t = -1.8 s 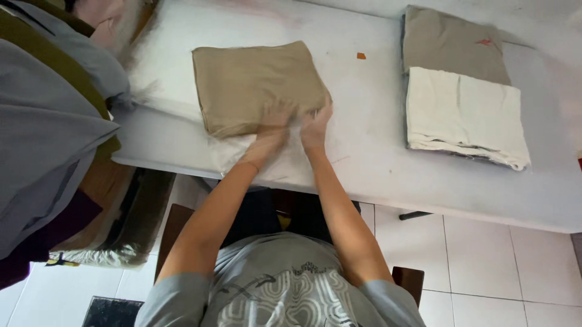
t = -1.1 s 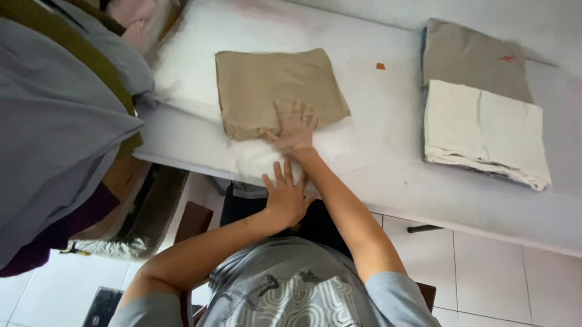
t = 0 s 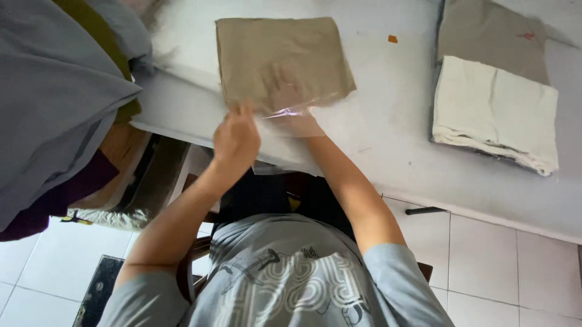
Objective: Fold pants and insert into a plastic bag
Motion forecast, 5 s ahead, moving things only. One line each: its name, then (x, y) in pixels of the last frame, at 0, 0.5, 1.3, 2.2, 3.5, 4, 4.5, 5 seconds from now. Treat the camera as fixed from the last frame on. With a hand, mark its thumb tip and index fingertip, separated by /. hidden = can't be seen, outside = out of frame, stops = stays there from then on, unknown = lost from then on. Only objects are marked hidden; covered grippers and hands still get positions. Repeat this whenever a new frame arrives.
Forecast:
clear plastic bag: (286, 86) (286, 94) (286, 93) (289, 100) stops
left hand: (249, 122)/(244, 116) (280, 177)/(278, 167) (241, 83)/(224, 94) (255, 109)/(233, 105) (263, 107)/(242, 105) (259, 108)/(241, 103) (261, 105)/(245, 102) (241, 91)/(237, 93)
right hand: (258, 104)/(265, 73) (295, 131)/(305, 106) (256, 116)/(263, 88) (310, 97)/(324, 89) (332, 99)/(344, 86) (339, 87)/(359, 80) (350, 85)/(356, 87) (355, 89)/(351, 93)

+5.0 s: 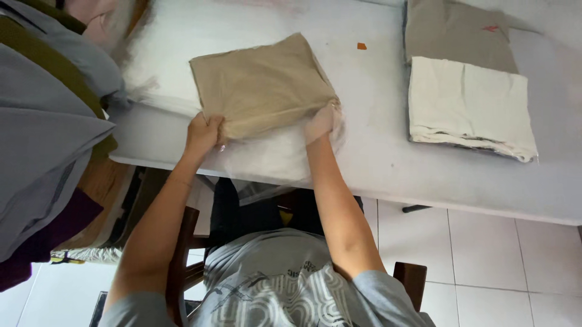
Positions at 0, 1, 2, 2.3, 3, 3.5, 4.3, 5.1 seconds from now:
left hand: (220, 113)/(216, 115) (224, 116)/(222, 119) (309, 172)/(316, 158) (304, 148)/(306, 138) (308, 146)/(308, 147) (312, 145)/(305, 140) (263, 106)/(259, 94) (307, 146)/(302, 127)
right hand: (334, 97)/(331, 101) (323, 85)/(329, 90) (309, 126)/(307, 132) (284, 115)/(294, 105) (273, 92)/(294, 78) (253, 89)/(265, 73) (283, 161)/(296, 134) (301, 118)/(317, 109)

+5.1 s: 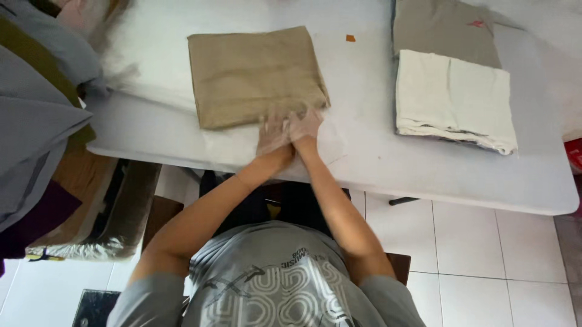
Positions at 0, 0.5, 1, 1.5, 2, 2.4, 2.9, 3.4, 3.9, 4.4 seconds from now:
left hand: (297, 138)/(291, 118) (297, 127)/(295, 101) (289, 133)/(290, 112) (299, 132)/(293, 111) (267, 109)/(272, 118) (258, 85)/(243, 63) (256, 84)/(244, 65) (253, 78)/(243, 63) (256, 70)/(241, 47) (257, 65)/(241, 45)
right hand: (290, 110)/(307, 101) (293, 100)/(316, 88) (307, 92)/(336, 81) (299, 113)/(329, 106) (302, 80)/(301, 66) (282, 94)/(292, 69) (283, 93)/(292, 70) (282, 87)/(291, 70) (262, 71)/(275, 46) (261, 71)/(275, 47)

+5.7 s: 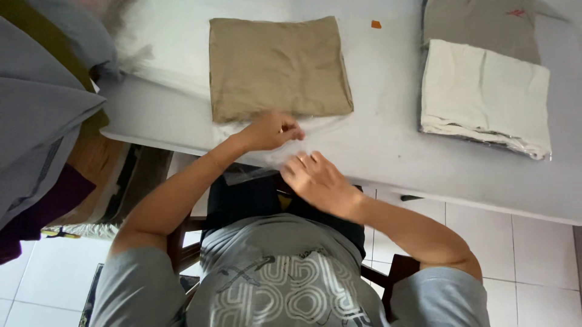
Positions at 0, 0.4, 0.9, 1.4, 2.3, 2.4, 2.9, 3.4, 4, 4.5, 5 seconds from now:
folded khaki pants: (278, 68) (278, 68) (279, 69) (279, 69) (278, 68) (277, 68) (279, 69) (278, 72) (292, 84) (301, 68) (305, 66)
clear plastic bag: (281, 95) (283, 99) (285, 99) (285, 102) (285, 102) (284, 102) (285, 103) (283, 106) (292, 114) (299, 99) (300, 94)
left hand: (301, 132)/(299, 138) (303, 112)/(296, 119) (315, 139)/(310, 136) (318, 210)/(312, 170) (320, 207)/(309, 168) (319, 206)/(309, 168) (320, 218)/(307, 183) (284, 86)/(281, 71) (284, 81)/(280, 60) (293, 72)/(291, 50) (235, 111)/(233, 113)
right hand: (287, 176)/(288, 171) (279, 177)/(282, 172) (287, 136)/(287, 115) (280, 116)/(301, 95) (267, 103)/(291, 83) (266, 102)/(292, 81) (278, 156)/(294, 142) (299, 86)/(305, 61) (317, 78)/(327, 61) (320, 73)/(334, 50) (377, 120)/(373, 123)

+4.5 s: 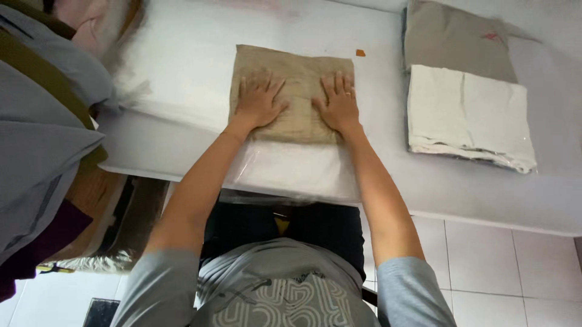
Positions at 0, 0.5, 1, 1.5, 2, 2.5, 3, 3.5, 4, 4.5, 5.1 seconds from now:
folded khaki pants: (293, 97) (296, 96) (294, 98) (296, 103) (297, 99) (296, 95) (295, 95) (296, 96) (294, 97) (294, 89) (318, 74)
clear plastic bag: (293, 125) (293, 121) (291, 123) (294, 118) (297, 100) (296, 96) (295, 96) (296, 97) (294, 98) (294, 89) (317, 74)
left hand: (285, 102)/(283, 81) (231, 140)/(229, 142) (221, 169)/(227, 154) (229, 137)/(229, 140) (228, 110)/(228, 114) (229, 105)/(226, 109) (225, 107)/(227, 113) (231, 108)/(221, 104) (241, 141)/(234, 120) (238, 134)/(234, 122) (213, 34)/(211, 56)
right hand: (311, 101)/(323, 79) (368, 143)/(365, 146) (364, 176)/(351, 153) (369, 154)/(361, 154) (363, 121)/(361, 125) (354, 117)/(354, 118) (359, 125)/(360, 126) (358, 128)/(368, 120) (355, 142)/(355, 130) (364, 105)/(360, 108) (427, 44)/(415, 42)

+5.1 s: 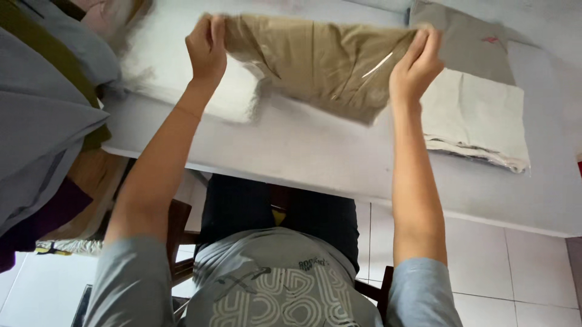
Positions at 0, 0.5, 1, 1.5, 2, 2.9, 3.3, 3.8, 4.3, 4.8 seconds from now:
folded khaki pants: (318, 62) (308, 110) (303, 115) (306, 110) stops
clear plastic bag: (318, 62) (308, 110) (303, 115) (306, 110) stops
left hand: (218, 18)/(216, 41) (257, 60)/(243, 68) (255, 74)/(244, 67) (294, 98)/(284, 79) (296, 97)/(286, 78) (298, 98)/(286, 80) (297, 97)/(287, 77) (297, 97)/(286, 77) (289, 93)/(285, 79) (253, 90)/(244, 91)
right hand: (424, 36)/(414, 34) (373, 72)/(372, 81) (354, 85)/(370, 77) (318, 100)/(331, 81) (318, 100)/(332, 82) (315, 101)/(329, 85) (313, 99)/(328, 82) (314, 98)/(328, 82) (322, 94)/(334, 81) (363, 107)/(372, 109)

